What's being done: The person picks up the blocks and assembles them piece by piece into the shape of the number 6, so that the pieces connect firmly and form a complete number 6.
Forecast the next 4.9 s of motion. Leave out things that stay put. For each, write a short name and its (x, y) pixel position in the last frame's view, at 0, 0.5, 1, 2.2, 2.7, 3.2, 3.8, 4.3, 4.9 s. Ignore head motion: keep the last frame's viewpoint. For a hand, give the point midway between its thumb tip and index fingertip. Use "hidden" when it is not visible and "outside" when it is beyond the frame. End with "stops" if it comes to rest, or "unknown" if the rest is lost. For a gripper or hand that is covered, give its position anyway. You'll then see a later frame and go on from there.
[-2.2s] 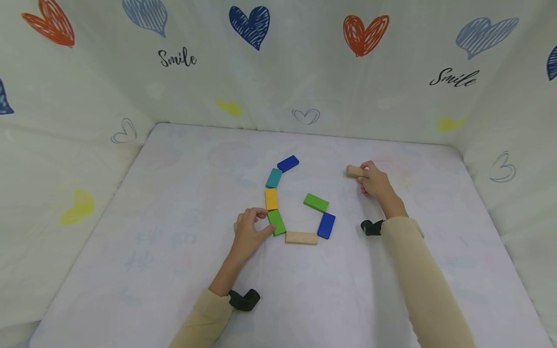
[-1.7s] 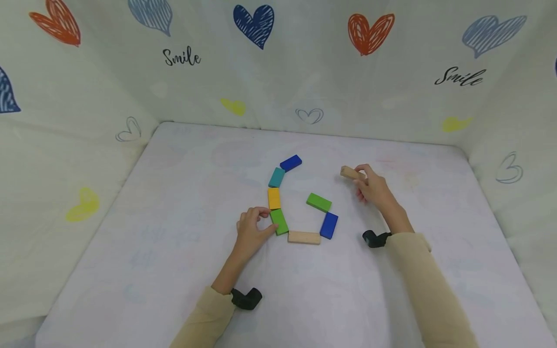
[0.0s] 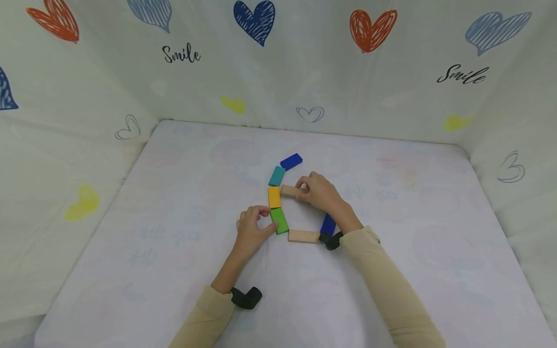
right hand: (294, 194) (295, 193) (291, 191) (291, 190) (291, 189) (296, 184) (319, 200) (317, 200) (315, 199)

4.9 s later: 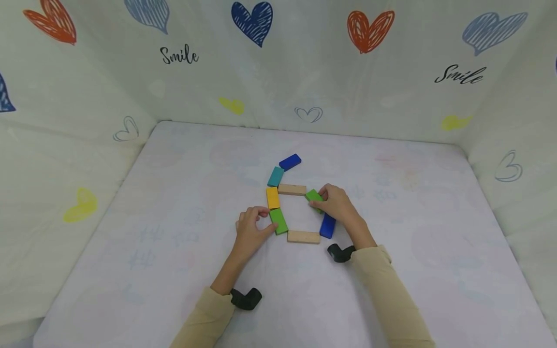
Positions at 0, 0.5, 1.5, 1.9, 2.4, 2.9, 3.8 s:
right hand: (313, 200) (314, 197) (328, 203) (327, 208) (323, 203) (329, 203) (299, 185)

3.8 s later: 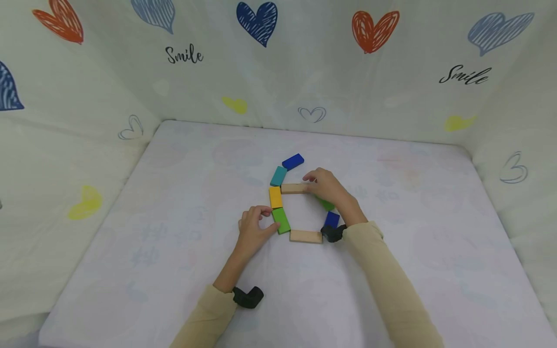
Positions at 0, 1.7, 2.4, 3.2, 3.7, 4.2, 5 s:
green block: (326, 202) (326, 202) (326, 202) (325, 198) (324, 198) (324, 194) (320, 189)
right hand: (302, 185) (297, 183) (298, 180) (324, 196) (326, 202) (326, 197) (321, 192)

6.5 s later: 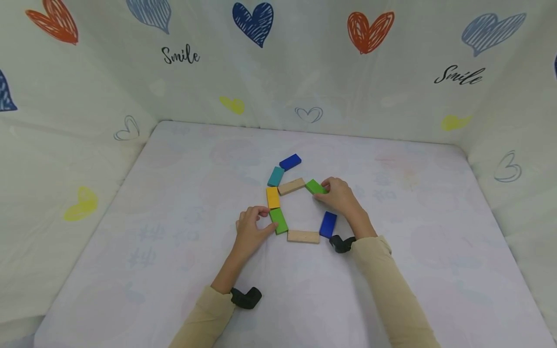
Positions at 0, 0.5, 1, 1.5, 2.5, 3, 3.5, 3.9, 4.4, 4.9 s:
dark blue block: (328, 224) (328, 224) (328, 224) (328, 224) (327, 223) (324, 215) stops
right hand: (317, 190) (322, 192) (329, 214) (331, 226) (330, 226) (328, 218) (325, 216) (327, 215) (328, 214) (332, 212)

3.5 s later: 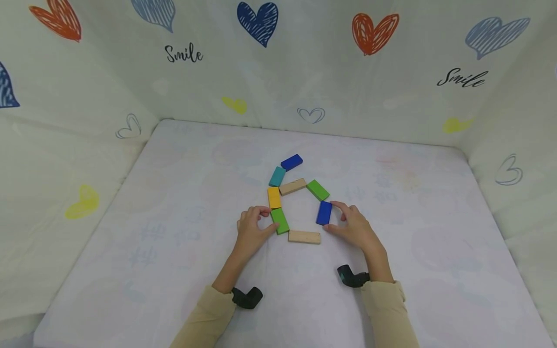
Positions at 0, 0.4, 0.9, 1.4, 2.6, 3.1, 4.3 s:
right hand: (327, 216) (328, 215) (329, 215) (333, 213) (312, 241) (312, 241) (315, 230)

